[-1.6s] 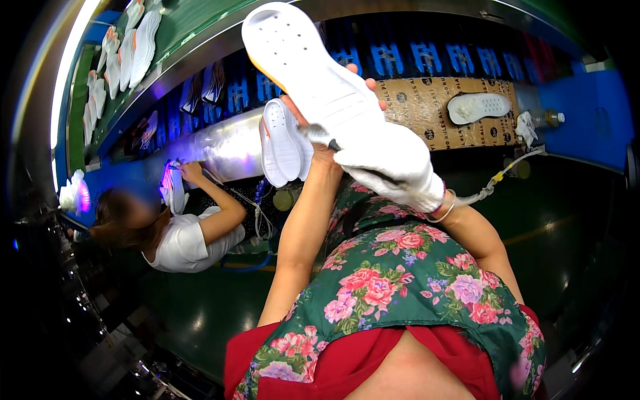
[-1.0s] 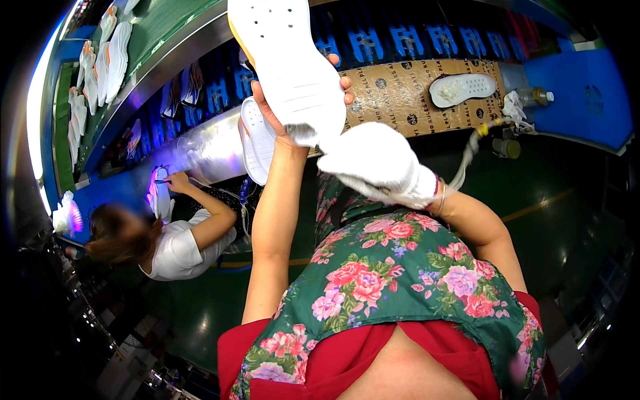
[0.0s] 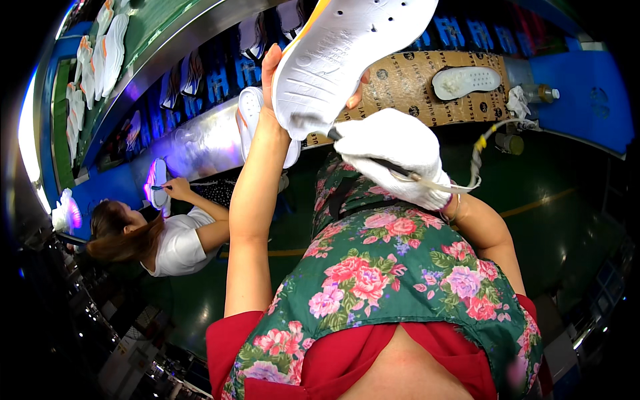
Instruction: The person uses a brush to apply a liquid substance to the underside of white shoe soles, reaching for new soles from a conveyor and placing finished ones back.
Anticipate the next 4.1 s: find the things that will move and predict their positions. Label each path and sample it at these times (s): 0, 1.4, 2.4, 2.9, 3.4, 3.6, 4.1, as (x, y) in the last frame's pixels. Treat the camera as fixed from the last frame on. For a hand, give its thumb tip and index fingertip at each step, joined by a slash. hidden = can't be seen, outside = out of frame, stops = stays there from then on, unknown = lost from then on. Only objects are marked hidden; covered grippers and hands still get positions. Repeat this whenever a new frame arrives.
glue brush with feed tube: (335, 134) (309, 168) (378, 118) (358, 117) (359, 98) (309, 142) (310, 137)
white shoe sole with orange trim: (335, 50) (293, 84) outside stops
white shoe sole with orange trim: (113, 52) (113, 52) (113, 52) (114, 65) (213, 168) (296, 173) (314, 150)
left hand: (255, 46)/(357, 38) (255, 91)/(311, 70) (166, 9)/outside (128, 99)/(122, 97) (153, 170)/(150, 151) (248, 118)/(260, 107) (269, 140)/(337, 118)
right hand: (350, 166)/(339, 155) (328, 173)/(312, 160) (391, 118)/(386, 107) (372, 115)/(368, 105) (378, 102)/(369, 83) (332, 147)/(321, 129) (330, 147)/(325, 130)

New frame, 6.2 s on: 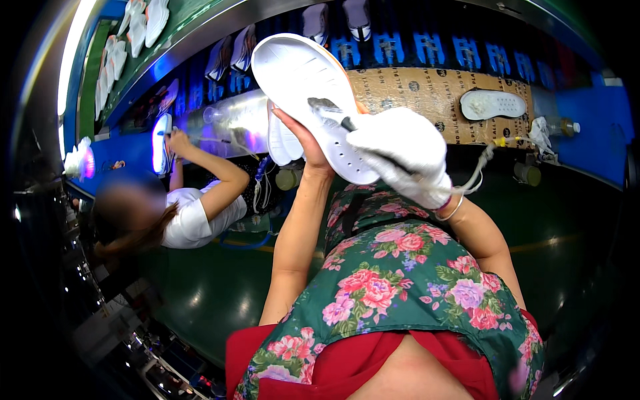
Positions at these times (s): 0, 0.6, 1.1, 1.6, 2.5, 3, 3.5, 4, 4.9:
glue brush with feed tube: (349, 124) (363, 149) (340, 129) (340, 129) (366, 138) (379, 80) (379, 105) (388, 75) (384, 53)
white shoe sole with orange trim: (315, 108) (306, 86) (307, 65) (331, 50) (363, 82) (369, 90) (360, 93) (370, 86) (383, 72)
left hand: (266, 117)/(333, 81) (257, 92)/(329, 66) (256, 69)/(329, 51) (282, 41)/(358, 41) (350, 47)/(384, 57) (357, 82)/(375, 73) (322, 109)/(364, 80) (335, 99)/(384, 71) (370, 88)/(404, 78)
right hand: (363, 156)/(355, 141) (359, 162)/(348, 151) (354, 148)/(337, 136) (355, 153)/(338, 142) (383, 138)/(373, 128) (394, 83)/(390, 74) (399, 124)/(393, 109) (407, 118)/(401, 83) (424, 128)/(444, 56)

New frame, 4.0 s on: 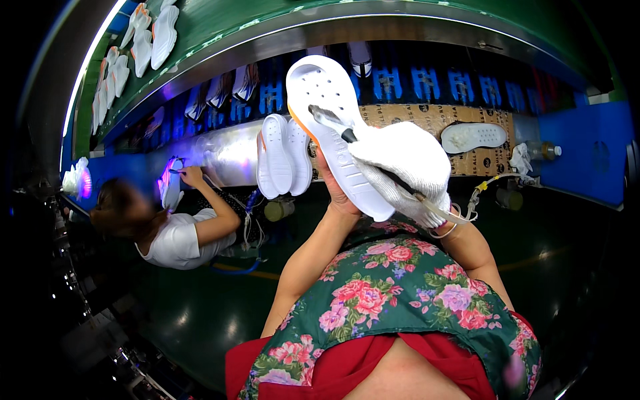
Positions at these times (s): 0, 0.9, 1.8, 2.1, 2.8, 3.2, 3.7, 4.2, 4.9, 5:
glue brush with feed tube: (349, 135) (337, 126) (331, 137) (323, 148) (311, 163) (302, 195) (295, 210) (300, 200) (318, 151) (340, 113)
white shoe sole with orange trim: (338, 138) (353, 122) (327, 126) (314, 124) (282, 121) (288, 116) (293, 123) (315, 129) (310, 118) (318, 130)
left hand: (308, 148)/(355, 119) (341, 136)/(376, 123) (304, 137)/(352, 114) (287, 135)/(335, 109) (252, 134)/(301, 100) (248, 130)/(312, 103) (241, 128)/(316, 116) (252, 121)/(327, 119) (267, 108)/(321, 99) (277, 119)/(332, 115)
right hand: (367, 173)/(359, 144) (372, 192)/(392, 124) (337, 177)/(334, 145) (336, 185)/(333, 155) (322, 194)/(312, 183) (317, 211)/(305, 201) (313, 227)/(304, 220) (312, 226)/(302, 219) (332, 165)/(326, 152) (347, 135)/(341, 121)

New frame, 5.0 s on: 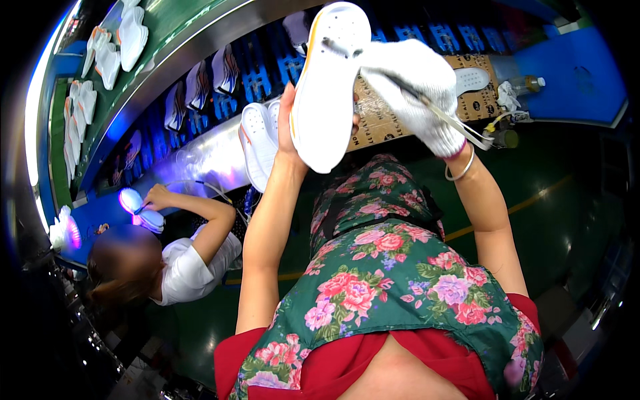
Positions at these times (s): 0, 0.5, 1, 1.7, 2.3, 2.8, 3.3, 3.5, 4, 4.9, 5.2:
glue brush with feed tube: (360, 55) (353, 150) (401, 111) (409, 108) (411, 104) (430, 103) (422, 103) (418, 101) (413, 94) (365, 109) (358, 109)
white shoe sole with orange trim: (328, 88) (287, 96) (244, 132) (289, 128) (304, 117) (275, 110) (270, 115) (273, 116) (293, 120) (291, 134) (291, 134)
left hand: (281, 84)/(338, 71) (246, 103)/(301, 79) (212, 144)/(256, 121) (256, 140)/(308, 113) (275, 126)/(316, 105) (241, 133)/(316, 125) (234, 144)/(311, 136) (233, 143)/(316, 125) (266, 131)/(312, 104) (292, 164)/(291, 159) (157, 84)/(144, 76)
right hand: (370, 77)/(364, 62) (375, 155)/(368, 141) (417, 112)/(413, 100) (426, 110)/(422, 94) (428, 107)/(423, 91) (446, 107)/(440, 92) (438, 105)/(432, 90) (435, 103)/(428, 88) (430, 97)/(421, 82) (381, 107)/(376, 97) (372, 107)/(367, 97)

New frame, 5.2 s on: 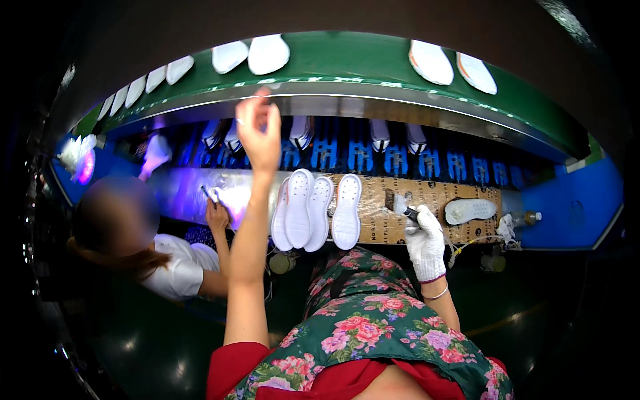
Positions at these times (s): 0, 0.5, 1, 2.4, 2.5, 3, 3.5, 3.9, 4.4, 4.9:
glue brush with feed tube: (411, 213) (412, 212) (408, 218) (392, 209) (376, 228) (377, 223) (351, 251) (363, 244) (377, 231) (362, 245)
white shoe sole with orange trim: (268, 54) (261, 76) (335, 232) (378, 231) (370, 229) (353, 214) (344, 190) (344, 176) (358, 169) (376, 183)
left hand: (274, 111)/(266, 95) (236, 112)/(225, 107) (312, 169)/(325, 165) (339, 208)/(392, 209) (337, 206)/(384, 204) (311, 196)/(363, 188) (304, 179)/(375, 191) (299, 165)/(367, 168) (314, 154)/(382, 164) (343, 151)/(394, 175)
right hand: (422, 215)/(420, 206) (427, 215)/(423, 206) (420, 228)/(421, 214) (399, 234)/(401, 224) (390, 246)/(389, 236) (381, 248)/(382, 236) (366, 267)/(362, 261) (371, 261)/(371, 252) (381, 252)/(378, 243) (368, 267)/(364, 259)

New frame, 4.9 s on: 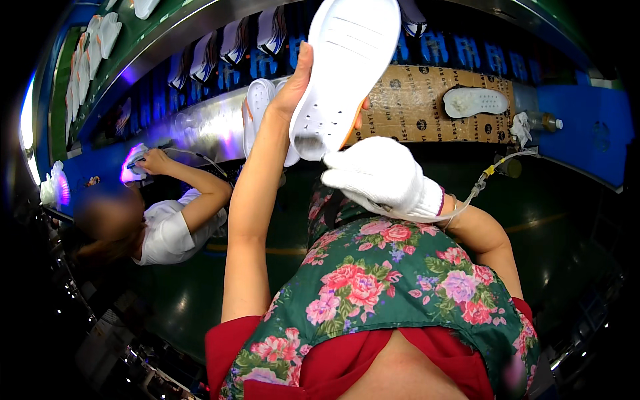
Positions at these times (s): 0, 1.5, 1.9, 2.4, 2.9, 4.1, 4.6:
glue brush with feed tube: (332, 158) (366, 138) (365, 99) (343, 125) (341, 93) (325, 91) (299, 126)
white shoe sole with orange trim: (342, 75) (352, 102) (338, 101) (319, 117) (320, 110) (321, 92) (292, 84)
left hand: (290, 45)/(370, 61) (353, 57)/(374, 96) (334, 93)/(355, 87) (272, 127)/(316, 105) (293, 118)/(344, 102) (289, 97)/(338, 84) (256, 97)/(321, 74)
right hand: (345, 184)/(334, 177) (381, 143)/(377, 130) (381, 114)/(378, 97) (353, 148)/(353, 134) (353, 136)/(351, 112) (329, 135)/(326, 114) (318, 147)/(312, 130)

